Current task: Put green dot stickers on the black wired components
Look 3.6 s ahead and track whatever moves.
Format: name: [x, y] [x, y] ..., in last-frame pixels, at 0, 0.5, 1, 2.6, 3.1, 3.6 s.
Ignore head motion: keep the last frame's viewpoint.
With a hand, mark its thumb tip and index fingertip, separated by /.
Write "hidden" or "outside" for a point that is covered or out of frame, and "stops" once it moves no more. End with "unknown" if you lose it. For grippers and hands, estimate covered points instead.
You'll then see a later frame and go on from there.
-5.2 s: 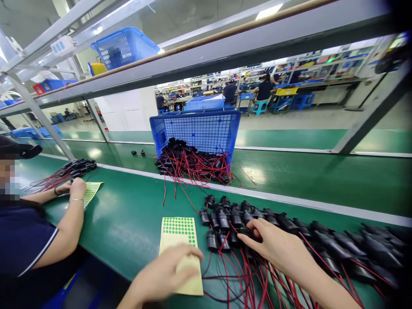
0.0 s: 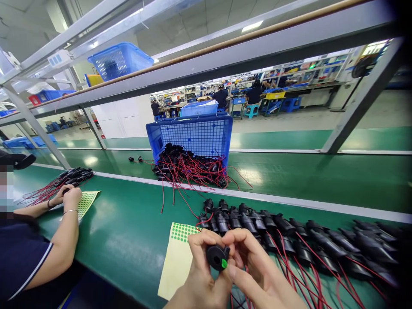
yellow sheet of green dot stickers: [180, 262] [180, 262] [180, 262] [180, 262] [185, 263] [190, 262]
black wired component: [218, 257] [219, 259] [222, 257] [405, 199] [363, 239] hidden
left hand: [227, 267]/[215, 249] [232, 272]/[221, 251] [223, 285]/[225, 241] unknown

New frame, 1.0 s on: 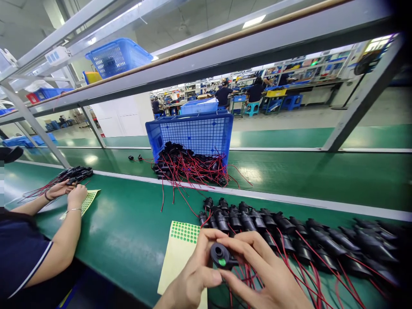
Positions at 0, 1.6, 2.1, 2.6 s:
black wired component: [221, 256] [409, 197] [364, 237] hidden
right hand: [226, 262]/[217, 244] [406, 192]/[374, 202] [350, 225]/[354, 226] [281, 224]/[281, 223]

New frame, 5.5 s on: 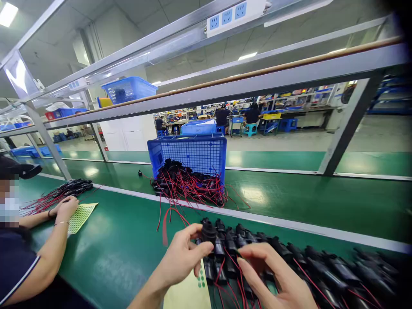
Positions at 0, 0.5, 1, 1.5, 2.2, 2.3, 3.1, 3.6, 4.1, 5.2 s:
black wired component: [208, 233] [203, 277] [203, 274] [207, 273] [207, 272] [207, 273] [216, 280] [218, 283] [210, 276] [214, 278]
left hand: [216, 244]/[214, 239] [222, 298]/[223, 255] [217, 280]/[215, 260] [220, 286]/[218, 264] [221, 283]/[217, 262] [219, 285]/[217, 262] [227, 293]/[227, 275] outside/[235, 274] [216, 288]/[223, 264] [211, 284]/[220, 259]
right hand: [242, 259]/[240, 255] [212, 273]/[206, 232] [223, 268]/[227, 286] [223, 272]/[225, 291] [223, 275]/[227, 293] [222, 275]/[227, 294] [225, 286]/[208, 261] [228, 302]/[201, 261] [220, 276]/[202, 256] [218, 279]/[202, 259]

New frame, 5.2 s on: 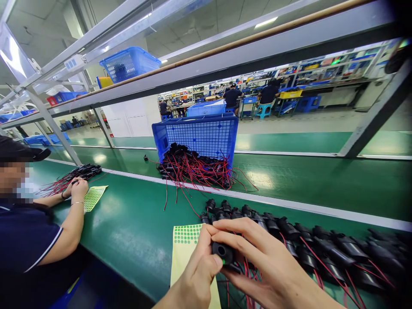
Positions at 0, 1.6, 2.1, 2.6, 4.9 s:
yellow sheet of green dot stickers: [191, 264] [191, 264] [189, 262] [201, 270] hidden
black wired component: [223, 253] [288, 264] [311, 286] [320, 296] [320, 296]
left hand: [218, 256]/[227, 235] [244, 285]/[227, 240] [183, 240]/[181, 224] [200, 242]/[188, 239] [209, 158]/[206, 154]
right hand: [225, 253]/[210, 235] [275, 264]/[263, 239] unknown

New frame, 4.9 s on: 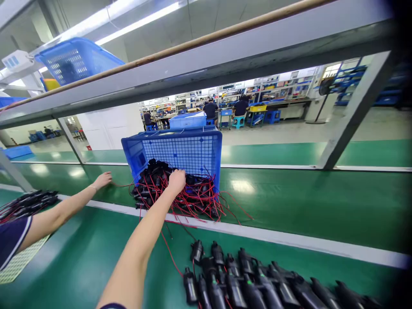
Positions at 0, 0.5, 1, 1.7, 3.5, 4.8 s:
black wired component: hidden [185, 171] outside outside hidden outside
left hand: [190, 179]/[187, 174] [192, 169]/[188, 166] outside unknown

